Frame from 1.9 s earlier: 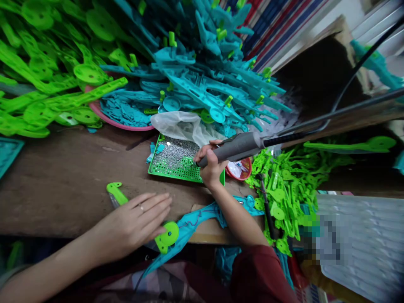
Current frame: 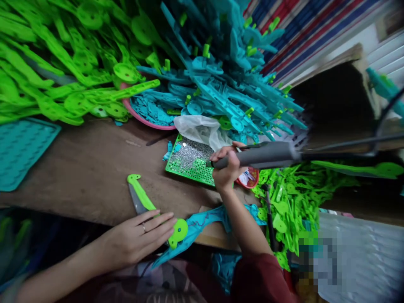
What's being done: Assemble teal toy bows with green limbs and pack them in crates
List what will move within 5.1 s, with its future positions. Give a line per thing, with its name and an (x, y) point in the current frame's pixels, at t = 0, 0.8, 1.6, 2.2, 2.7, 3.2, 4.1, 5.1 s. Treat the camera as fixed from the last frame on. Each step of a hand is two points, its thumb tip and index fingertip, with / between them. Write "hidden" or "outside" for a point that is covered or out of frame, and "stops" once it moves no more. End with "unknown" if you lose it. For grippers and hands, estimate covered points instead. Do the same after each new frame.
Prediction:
grey electric screwdriver: (259, 157) (155, 155) (259, 158) (252, 159) (162, 148) (228, 167) (308, 189) (308, 189)
teal toy bow with green limb: (222, 215) (207, 219) (222, 216) (222, 216) (204, 220) (205, 220) (180, 203) (175, 196)
green limb half with round hub: hidden hidden hidden hidden hidden hidden (273, 192) (295, 185)
left hand: (158, 241)/(176, 231) (165, 239)/(175, 230) (199, 176)/(201, 169) (160, 236)/(180, 226) (166, 242)/(177, 231) (163, 238)/(175, 227) (173, 216)/(183, 204) (305, 214)/(306, 207)
right hand: (231, 150)/(236, 144) (107, 168)/(126, 149) (233, 154)/(237, 149) (230, 155)/(233, 150) (116, 160)/(134, 141) unknown

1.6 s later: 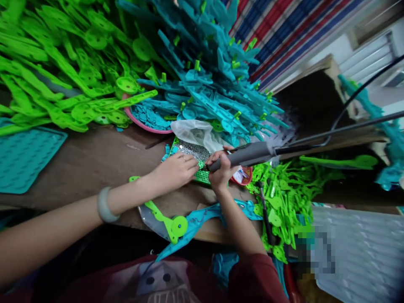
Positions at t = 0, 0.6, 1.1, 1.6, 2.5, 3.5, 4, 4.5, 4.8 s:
grey electric screwdriver: (246, 156) (241, 157) (161, 148) (218, 162) (288, 179) stops
teal toy bow with green limb: (218, 210) (218, 210) (202, 216) (202, 216) (179, 203) (173, 198) stops
green limb half with round hub: hidden hidden hidden hidden (265, 189) (284, 181) (296, 164) (232, 230) (217, 221)
left hand: (195, 176)/(197, 169) (161, 231)/(179, 222) (167, 237)/(176, 227) (164, 234)/(175, 224) (173, 215)/(181, 203) (293, 206)/(294, 199) (320, 189)/(318, 178) (228, 262)/(251, 261) (221, 258)/(225, 236)
right hand: (224, 153)/(227, 149) (221, 154)/(225, 150) (123, 159)/(137, 144) unknown

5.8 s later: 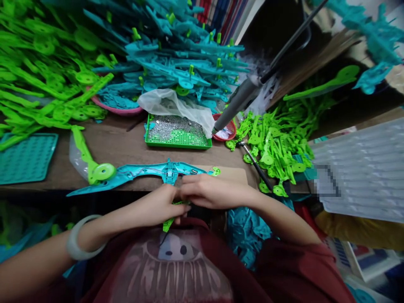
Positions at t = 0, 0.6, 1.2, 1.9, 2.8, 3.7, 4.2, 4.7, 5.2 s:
green limb half with round hub: (188, 199) (189, 202) (186, 167) (192, 186) (189, 197) (188, 162) (185, 154) (188, 166) (193, 171)
left hand: (190, 208)/(189, 213) (195, 209)/(194, 214) (186, 180)/(183, 188) (194, 198)/(190, 205) (196, 210)/(189, 218) (184, 174)/(185, 173) (198, 164)/(198, 160) (197, 181)/(192, 189) (194, 188)/(197, 196)
right hand: (189, 199)/(186, 205) (192, 203)/(188, 205) (213, 173)/(211, 175) (194, 191)/(192, 191) (191, 198)/(192, 199) (215, 171)/(216, 172) (193, 187)/(196, 186) (207, 179)/(200, 177) (205, 165)/(205, 165)

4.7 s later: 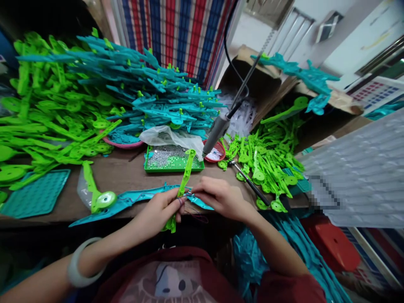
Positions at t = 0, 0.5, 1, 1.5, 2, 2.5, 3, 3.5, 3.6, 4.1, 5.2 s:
green limb half with round hub: (183, 187) (188, 190) (189, 194) (189, 193) (189, 196) (188, 197) (193, 197) (249, 162) (253, 154) (220, 189) (220, 184)
left hand: (188, 198)/(185, 207) (187, 205)/(190, 214) (189, 200)/(192, 208) (196, 190)/(193, 202) (191, 196)/(189, 198) (190, 198)/(190, 198) (194, 197)/(197, 199) (222, 191)/(217, 169) (222, 191)/(222, 184) (204, 195)/(202, 198) (209, 204)/(210, 208)
right hand: (196, 195)/(191, 194) (196, 184)/(197, 184) (199, 183)/(198, 187) (200, 187)/(201, 190) (199, 188)/(198, 189) (199, 190)/(196, 190) (198, 190)/(201, 182) (268, 166)/(274, 160) (265, 160)/(267, 161) (229, 178)/(232, 178) (218, 193)/(216, 195)

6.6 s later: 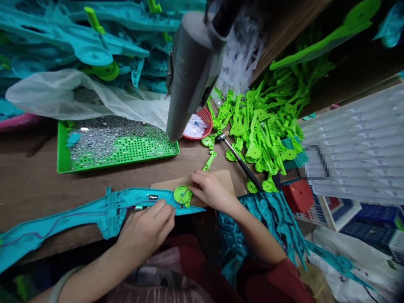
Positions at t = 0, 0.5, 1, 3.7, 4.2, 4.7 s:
translucent plastic blade insert: hidden hidden hidden hidden (226, 161) (204, 181)
left hand: (172, 211)/(169, 219) (161, 197)/(160, 201) (161, 195)/(161, 196) unknown
right hand: (192, 187)/(196, 191) (189, 190)/(187, 193) (174, 204)/(172, 196) unknown

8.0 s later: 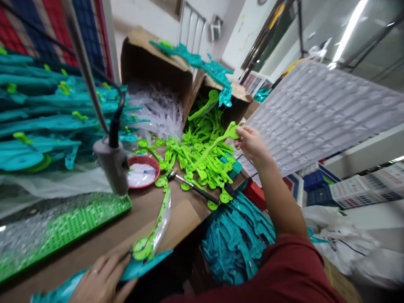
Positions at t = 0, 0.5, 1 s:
green limb cover half: (217, 144) (155, 218) (155, 221)
right hand: (233, 127)/(235, 134) (156, 223)/(154, 212) (155, 224)/(153, 218)

